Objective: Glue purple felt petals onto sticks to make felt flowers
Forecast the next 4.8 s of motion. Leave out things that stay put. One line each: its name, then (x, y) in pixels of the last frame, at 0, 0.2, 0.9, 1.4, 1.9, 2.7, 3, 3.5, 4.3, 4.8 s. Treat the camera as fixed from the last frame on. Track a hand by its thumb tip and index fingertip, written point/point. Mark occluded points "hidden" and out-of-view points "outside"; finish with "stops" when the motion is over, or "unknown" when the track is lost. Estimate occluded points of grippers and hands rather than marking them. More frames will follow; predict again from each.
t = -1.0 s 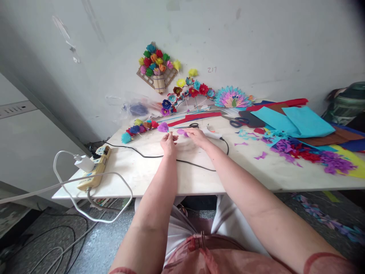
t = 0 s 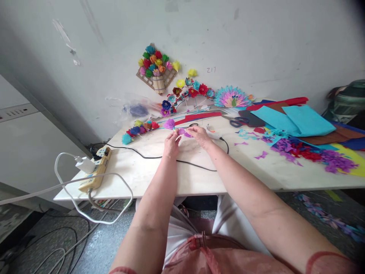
purple felt flower on a stick: (170, 125) (173, 124) (176, 125) (183, 128) (186, 129) stops
small stack of purple felt petals: (183, 133) (185, 134) (186, 134) (192, 134) stops
single purple felt petal: hidden hidden hidden (194, 122) (192, 126) (189, 129) (189, 130) (188, 131) hidden hidden
left hand: (178, 131)/(178, 130) (181, 132)/(181, 131) (182, 133)/(183, 132) (189, 135)/(189, 138) (191, 137)/(191, 140) stops
right hand: (187, 130)/(186, 131) (185, 132)/(186, 133) (187, 131)/(189, 135) (197, 123)/(196, 125) (197, 125)/(195, 128) (194, 129)/(193, 131) (193, 130)/(192, 132) (189, 132)/(189, 131) (192, 132)/(190, 128) (192, 130)/(192, 125)

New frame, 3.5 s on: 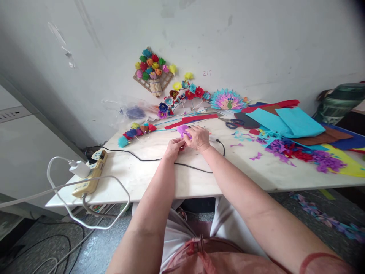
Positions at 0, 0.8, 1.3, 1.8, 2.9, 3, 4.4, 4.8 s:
left hand: (188, 140)/(186, 143) (188, 140)/(187, 142) (188, 138)/(188, 142) (182, 137)/(183, 136) (183, 137)/(183, 136) (183, 136)/(183, 136) (187, 138)/(188, 141) (187, 139)/(187, 141)
right hand: (186, 135)/(186, 133) (189, 134)/(187, 130) (189, 132)/(189, 127) (195, 125)/(191, 129) (194, 125)/(192, 129) (196, 124)/(193, 128) (192, 129)/(188, 128) (197, 124)/(193, 123)

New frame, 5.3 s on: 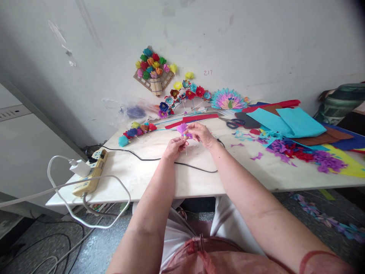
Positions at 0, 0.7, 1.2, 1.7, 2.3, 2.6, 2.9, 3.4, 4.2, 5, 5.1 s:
white hot glue gun: (200, 138) (200, 138) (200, 138) (200, 138) (205, 134) (206, 117) (201, 120) (197, 123) stops
right hand: (190, 130)/(188, 128) (198, 125)/(197, 126) (214, 122)/(219, 110) (211, 130)/(214, 127) (209, 136)/(211, 131) (204, 127)/(205, 127) (199, 130)/(201, 131) (195, 133)/(201, 135) stops

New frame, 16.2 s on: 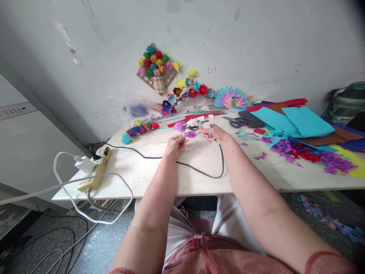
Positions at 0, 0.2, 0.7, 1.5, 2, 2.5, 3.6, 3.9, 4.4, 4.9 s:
white hot glue gun: (201, 121) (201, 122) (200, 123) (205, 122) (206, 120) stops

